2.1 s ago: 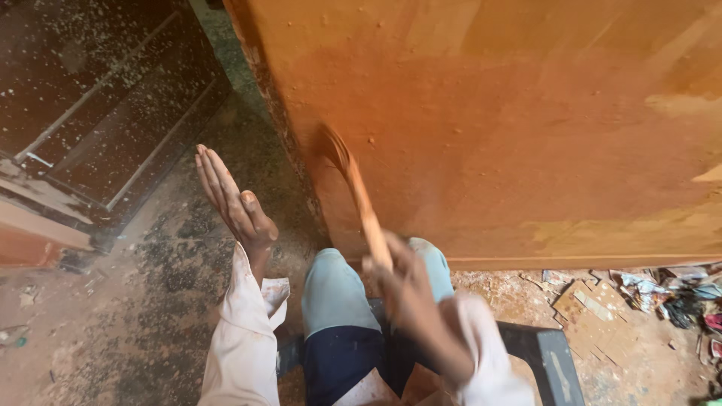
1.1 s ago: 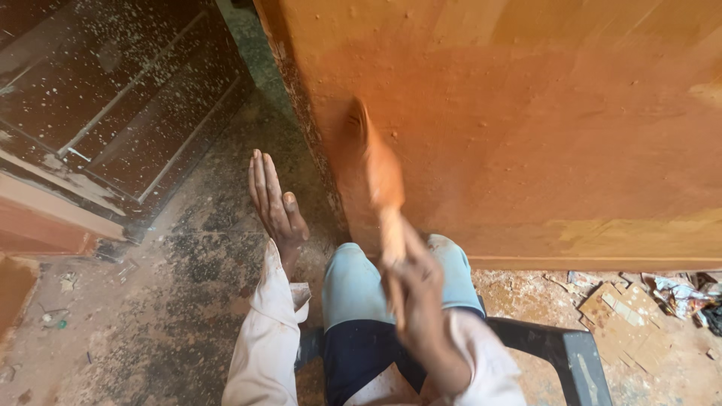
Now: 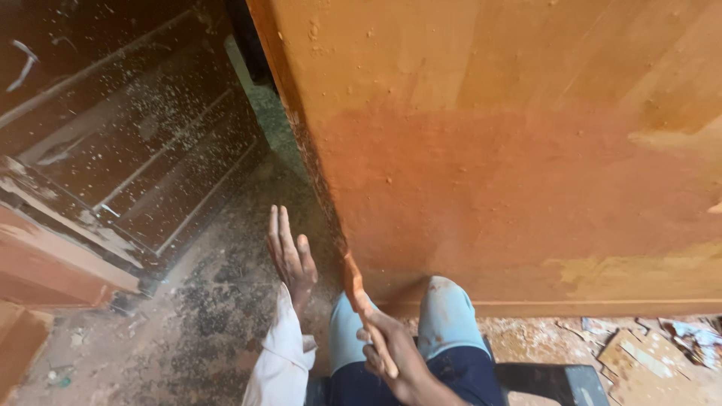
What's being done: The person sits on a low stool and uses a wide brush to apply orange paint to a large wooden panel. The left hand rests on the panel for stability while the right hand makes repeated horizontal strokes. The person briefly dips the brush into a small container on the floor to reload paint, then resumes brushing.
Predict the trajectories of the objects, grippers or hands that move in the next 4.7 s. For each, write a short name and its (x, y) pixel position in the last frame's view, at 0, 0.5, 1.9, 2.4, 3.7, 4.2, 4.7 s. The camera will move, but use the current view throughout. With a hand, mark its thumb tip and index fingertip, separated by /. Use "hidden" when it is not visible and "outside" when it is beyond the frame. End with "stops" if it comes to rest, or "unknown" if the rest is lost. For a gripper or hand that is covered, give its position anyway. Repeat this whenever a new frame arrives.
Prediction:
wide wooden-handled paintbrush: (357, 291) (395, 165) (374, 211) (383, 247) (370, 269) (372, 194) (395, 226)
left hand: (301, 229)/(281, 201) (305, 229)/(291, 201) (299, 226)/(290, 201) (282, 219)/(272, 199) (281, 213)/(279, 200) (280, 211)/(283, 199) (307, 221)/(298, 202)
right hand: (372, 303)/(363, 310) (423, 222)/(401, 201) (390, 256)/(381, 248) (371, 293)/(372, 273) (358, 309)/(377, 278) (359, 264)/(386, 219) (388, 270)/(403, 237)

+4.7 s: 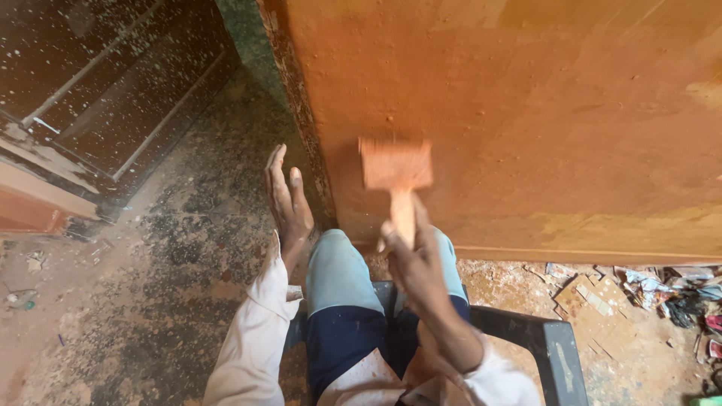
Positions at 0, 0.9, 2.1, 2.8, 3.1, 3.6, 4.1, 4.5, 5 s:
wide wooden-handled paintbrush: (398, 180) (527, 207) (418, 203) (425, 197) (542, 208) (423, 201) (540, 206) (484, 205) (426, 195)
left hand: (293, 168)/(282, 145) (327, 170)/(293, 141) (373, 196)/(347, 158) (367, 196)/(337, 160) (361, 192)/(329, 157) (359, 190)/(327, 155) (357, 189)/(325, 154) (359, 192)/(327, 156) (377, 197)/(352, 160)
right hand: (388, 229)/(405, 193) (491, 246)/(530, 225) (434, 268)/(439, 226) (428, 258)/(442, 222) (501, 239)/(544, 225) (430, 267)/(442, 225) (508, 244)/(546, 220) (463, 256)/(491, 222) (422, 266)/(436, 225)

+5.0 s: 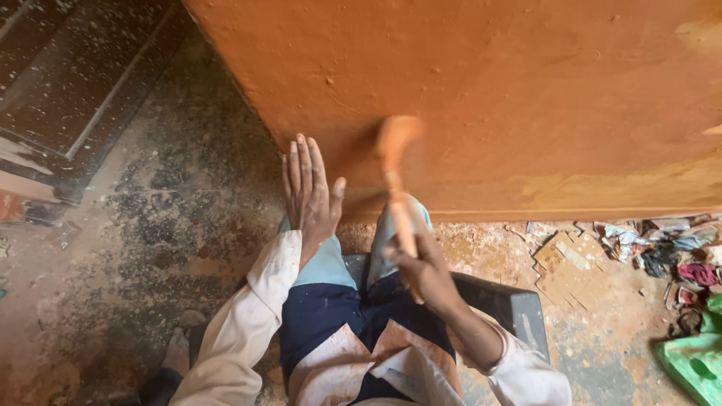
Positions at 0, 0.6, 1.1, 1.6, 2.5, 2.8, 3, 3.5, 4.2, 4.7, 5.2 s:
wide wooden-handled paintbrush: (393, 175) (445, 176) (535, 192) (351, 188) (405, 164) (399, 151) (400, 147) (402, 151) (395, 174) (405, 183) (344, 222)
left hand: (341, 180)/(309, 142) (336, 176)/(305, 139) (323, 174)/(285, 138) (372, 266)/(363, 223) (512, 308)/(514, 274) (519, 340)/(519, 302) (533, 371)/(526, 321) (547, 378)/(532, 326) (534, 350)/(497, 266) (521, 324)/(487, 248) (356, 312)/(347, 276)
right hand: (392, 251)/(406, 207) (425, 240)/(449, 198) (481, 226)/(535, 202) (368, 263)/(380, 210) (424, 178)/(419, 163) (410, 171)/(411, 156) (406, 168)/(408, 157) (405, 171)/(405, 160) (402, 189)/(400, 174) (403, 199)/(399, 182) (376, 257)/(367, 230)

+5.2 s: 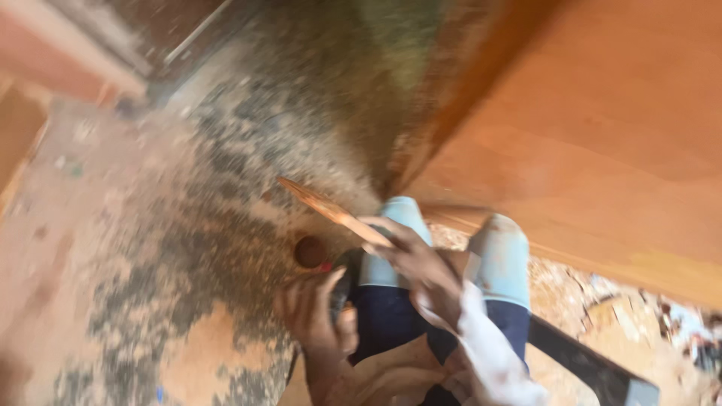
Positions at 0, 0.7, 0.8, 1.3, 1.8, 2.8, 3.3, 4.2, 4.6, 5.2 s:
wide wooden-handled paintbrush: (336, 214) (543, 195) (573, 195) (371, 196) (571, 171) (489, 175) (380, 214) (360, 208) (362, 119) (332, 178)
left hand: (349, 303)/(340, 268) (299, 210)/(257, 178) (297, 210)/(253, 179) (324, 199)/(282, 167) (319, 181)/(275, 150) (319, 185)/(279, 152) (324, 184)/(288, 148) (312, 181)/(279, 143) (286, 175)/(250, 141) (282, 175)/(243, 142)
right hand: (369, 249)/(359, 222) (546, 257)/(551, 225) (548, 253)/(567, 226) (389, 266)/(391, 234) (537, 210)/(571, 194) (470, 223)/(495, 193) (398, 252)/(386, 254) (371, 240)/(357, 248) (384, 218)/(355, 190) (347, 225)/(339, 222)

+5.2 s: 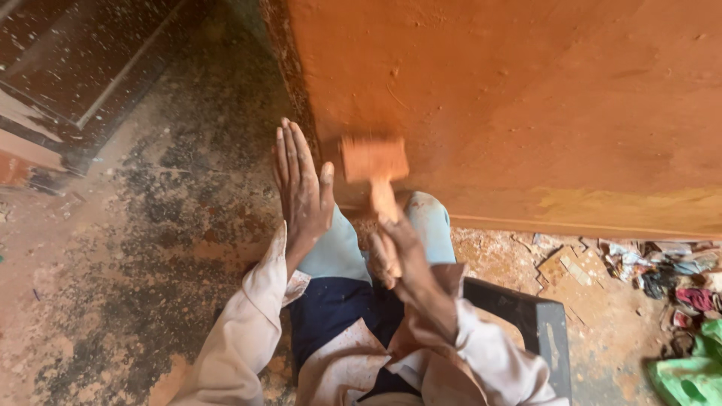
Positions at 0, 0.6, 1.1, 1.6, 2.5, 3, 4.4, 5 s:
wide wooden-handled paintbrush: (377, 171) (464, 174) (449, 202) (397, 195) (390, 189) (529, 185) (502, 198) (410, 194)
left hand: (327, 163)/(292, 125) (371, 183)/(346, 139) (360, 186)/(336, 143) (355, 176)/(325, 135) (353, 170)/(319, 127) (361, 170)/(329, 129) (358, 169)/(327, 128) (346, 162)/(313, 122)
right hand: (386, 220)/(377, 216) (467, 220)/(443, 218) (436, 240)/(446, 222) (407, 262)/(415, 225) (415, 256)/(421, 215) (498, 227)/(531, 202) (502, 229)/(485, 240) (427, 266)/(435, 226)

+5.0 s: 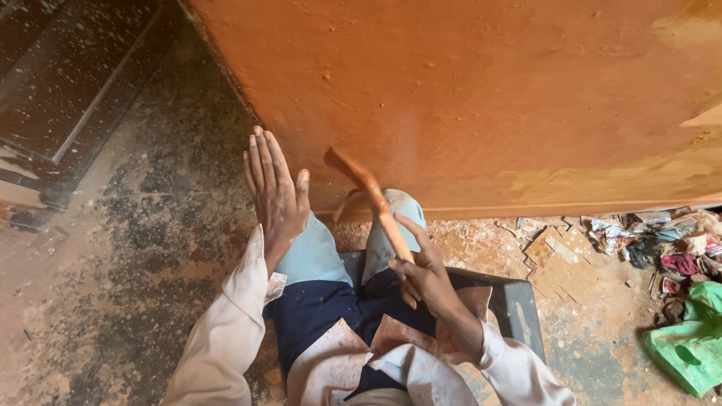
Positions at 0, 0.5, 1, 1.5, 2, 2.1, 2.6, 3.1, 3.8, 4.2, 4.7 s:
wide wooden-handled paintbrush: (373, 194) (566, 173) (427, 171) (534, 174) (391, 174) (460, 164) (403, 170) (534, 173) (505, 141) (412, 139) (568, 115)
left hand: (304, 170)/(266, 133) (306, 169)/(269, 133) (307, 170)/(271, 132) (311, 170)/(278, 131) (310, 170)/(276, 132) (309, 170)/(275, 132) (317, 170)/(286, 129) (319, 167)/(283, 122) (308, 162)/(269, 115) (312, 154)/(271, 105) (317, 153)/(278, 101)
right hand: (398, 263)/(402, 222) (530, 214)/(566, 197) (426, 229)/(426, 224) (525, 198)/(541, 182) (415, 248)/(418, 199) (447, 232)/(467, 192) (410, 244)/(416, 209) (481, 212)/(523, 195) (474, 215)/(502, 181) (407, 233)/(421, 192) (509, 208)/(558, 178)

